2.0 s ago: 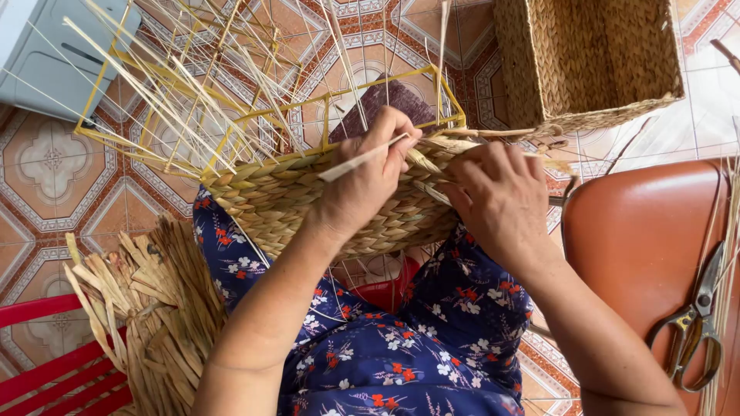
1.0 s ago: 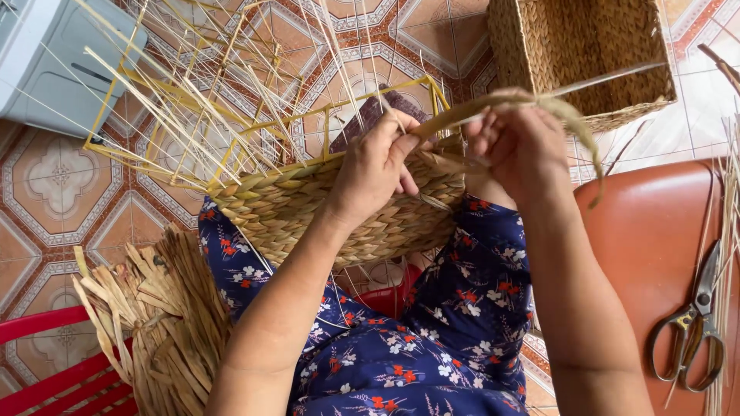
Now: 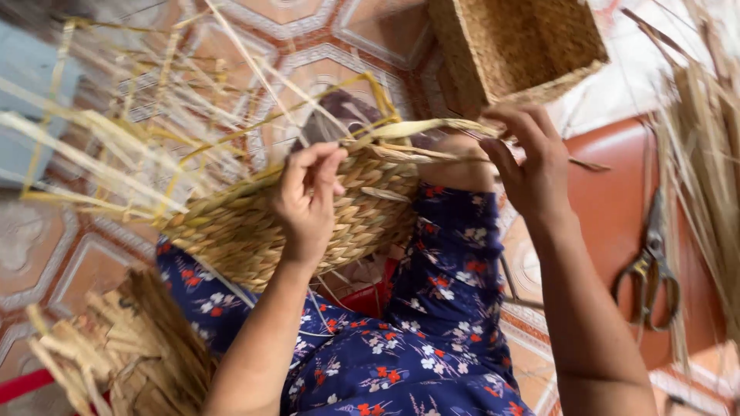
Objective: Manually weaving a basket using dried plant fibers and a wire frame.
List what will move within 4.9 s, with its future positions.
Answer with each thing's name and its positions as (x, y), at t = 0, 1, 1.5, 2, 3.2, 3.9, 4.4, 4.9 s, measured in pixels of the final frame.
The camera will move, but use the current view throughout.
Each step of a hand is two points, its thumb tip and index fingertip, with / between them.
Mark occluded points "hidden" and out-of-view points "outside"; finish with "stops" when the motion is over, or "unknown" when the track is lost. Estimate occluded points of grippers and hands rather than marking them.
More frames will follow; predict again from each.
partly woven basket on yellow wire frame: (295, 208) (281, 217) (281, 216) (279, 214) (284, 216) stops
metal scissors: (651, 260) (668, 284) (437, 230) (421, 210) (632, 251) stops
left hand: (335, 157)/(329, 143) (384, 147)/(364, 145) (374, 142)/(368, 144) (374, 143)/(367, 144) (359, 140)/(360, 136) (382, 159)/(377, 154) (374, 166)/(375, 160) (377, 164)/(374, 153)
right hand: (481, 144)/(485, 126) (655, 288)/(695, 263) (438, 259)/(451, 217) (424, 234)/(436, 194) (408, 177)/(414, 164) (556, 60)/(545, 58) (387, 142)/(393, 124) (398, 132)/(389, 132)

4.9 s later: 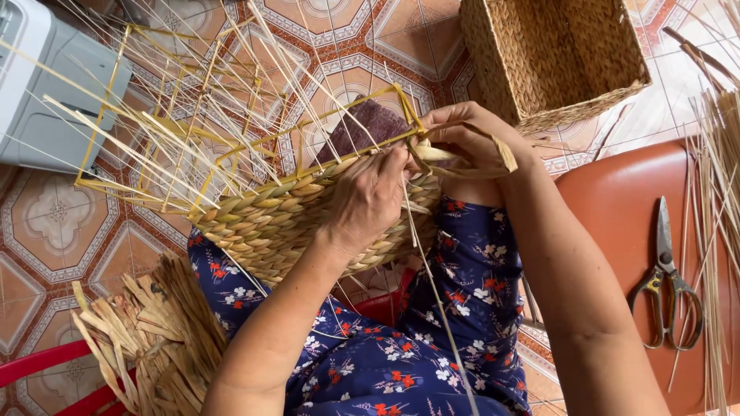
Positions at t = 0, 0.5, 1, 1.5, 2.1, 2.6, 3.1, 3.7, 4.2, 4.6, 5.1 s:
partly woven basket on yellow wire frame: (310, 206) (314, 206) (319, 212) (314, 209) (316, 212) (314, 210) (317, 210) (323, 213) (330, 216) stops
left hand: (403, 167)/(402, 156) (408, 177)/(396, 166) (399, 153)/(396, 130) (423, 157)/(423, 152) (419, 156)/(387, 133) (406, 142)/(400, 145) (409, 143)/(405, 143) (384, 146)/(402, 143) (291, 98)/(279, 86) (401, 146)/(412, 133) (410, 155)/(416, 151)
right hand: (427, 138)/(418, 138) (498, 78)/(502, 85) (682, 28)/(679, 33) outside (501, 187)/(507, 177) (477, 175)/(483, 171) (463, 170)/(440, 141) (420, 184)/(418, 146) (432, 167)/(436, 154) (424, 163)/(443, 167) (437, 170)/(456, 160)

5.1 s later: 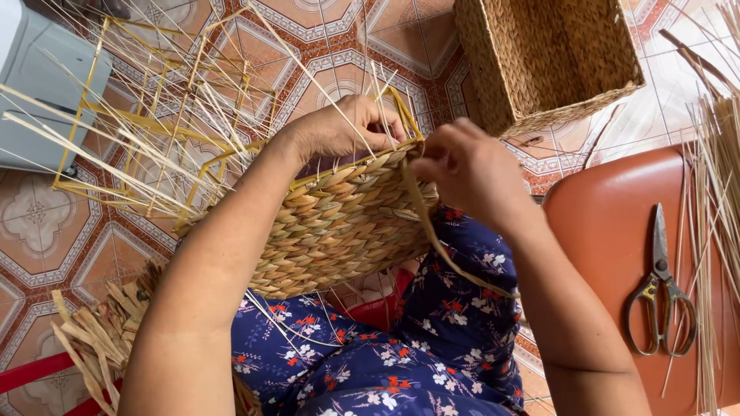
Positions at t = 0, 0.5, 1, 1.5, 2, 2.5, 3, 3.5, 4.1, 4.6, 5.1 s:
left hand: (394, 149)/(400, 145) (299, 100)/(279, 81) (336, 131)/(336, 136) (340, 152)/(339, 148) (317, 102)/(318, 80) (388, 170)/(403, 135) (385, 172)/(397, 150) (397, 160)/(392, 149) (396, 161)/(391, 158) (393, 153)/(391, 146) (393, 154)/(390, 145)
right hand: (421, 164)/(440, 154) (433, 142)/(429, 139) (435, 141)/(427, 140) (424, 200)/(442, 184) (410, 122)/(428, 107) (428, 151)/(420, 142) (423, 144)/(402, 135) (419, 150)/(409, 132) (427, 149)/(435, 133) (411, 150)/(420, 142) (395, 162)/(409, 142)

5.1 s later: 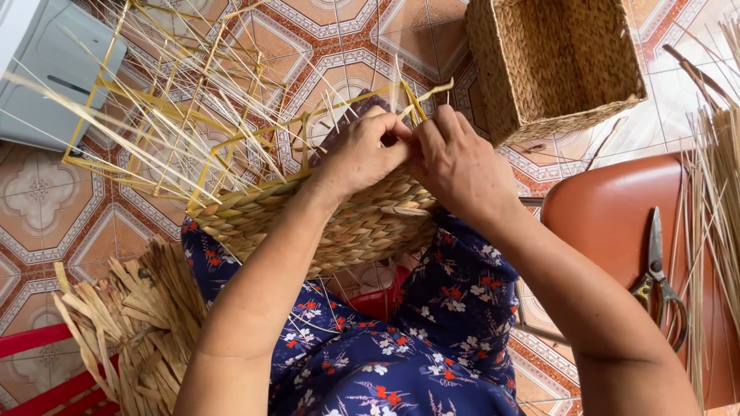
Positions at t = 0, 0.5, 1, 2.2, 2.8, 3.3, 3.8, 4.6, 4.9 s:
left hand: (409, 149)/(406, 141) (377, 124)/(369, 83) (380, 124)/(373, 118) (401, 154)/(395, 144) (400, 147)/(388, 146) (398, 158)/(401, 148) (406, 155)/(402, 152) (395, 150)/(401, 158) (388, 140)/(401, 146)
right hand: (411, 156)/(428, 138) (425, 149)/(430, 136) (437, 138)/(437, 126) (739, 161)/(702, 155) (428, 189)/(433, 186) (425, 176)/(425, 188) (419, 167)/(430, 156) (409, 164)/(413, 154) (401, 176)/(407, 155)

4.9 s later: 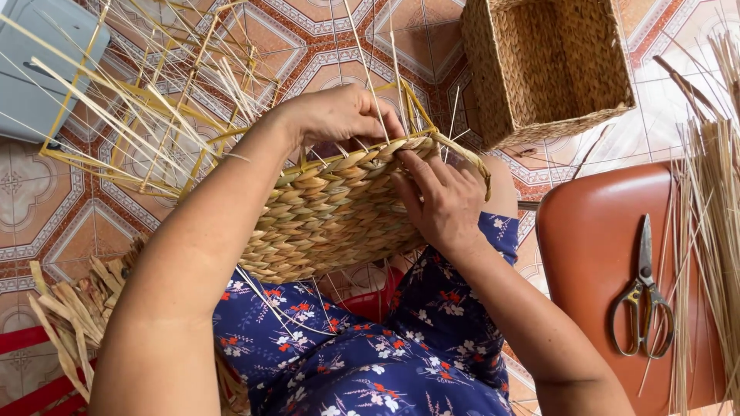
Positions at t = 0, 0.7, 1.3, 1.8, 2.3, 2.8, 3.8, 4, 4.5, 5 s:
partly woven basket on yellow wire frame: (321, 202) (326, 201) (328, 199) (327, 198) (328, 226) (352, 212) (300, 182) (239, 157) (188, 142) hidden
metal scissors: (644, 284) (644, 284) (644, 284) (644, 284) (651, 298) (657, 309) (689, 318) (686, 308) (551, 251) (624, 282)
left hand: (385, 137)/(398, 143) (290, 60)/(267, 44) (360, 141)/(361, 135) (332, 70)/(348, 48) (220, 289)/(214, 275) (255, 227)/(250, 230) (190, 197)/(202, 175) (106, 182)/(111, 146) outside/(1, 133) unknown
right hand: (399, 172)/(405, 151) (445, 156)/(447, 147) (442, 162)/(429, 123) (406, 125)/(411, 121) (612, 221)/(617, 210) (654, 334)/(670, 328) (676, 335)/(713, 318) (671, 329)/(692, 314) (565, 280)/(586, 257) (621, 301)/(647, 293)

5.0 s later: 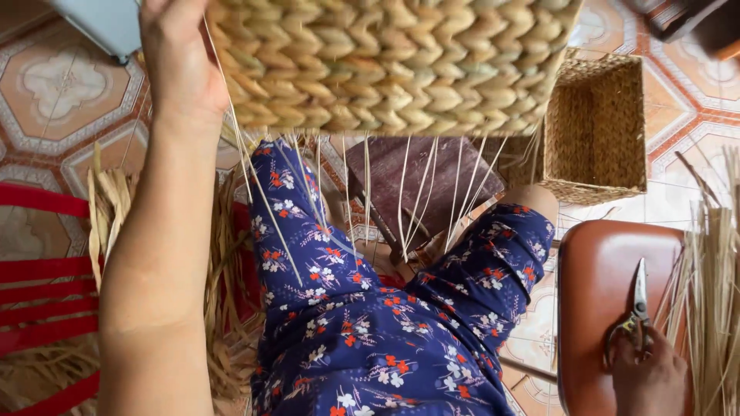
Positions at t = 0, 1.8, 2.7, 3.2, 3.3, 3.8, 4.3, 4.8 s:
partly woven basket on yellow wire frame: hidden (443, 91) (444, 116) (417, 139) (411, 145) (412, 138) (414, 134) (410, 130)
right hand: (624, 340)/(649, 337) outside/(473, 10) (578, 87)/(581, 73) (512, 167)/(513, 159) (507, 173)/(506, 167) (400, 108)/(398, 95) (379, 75)/(386, 72) (385, 64)/(389, 66)

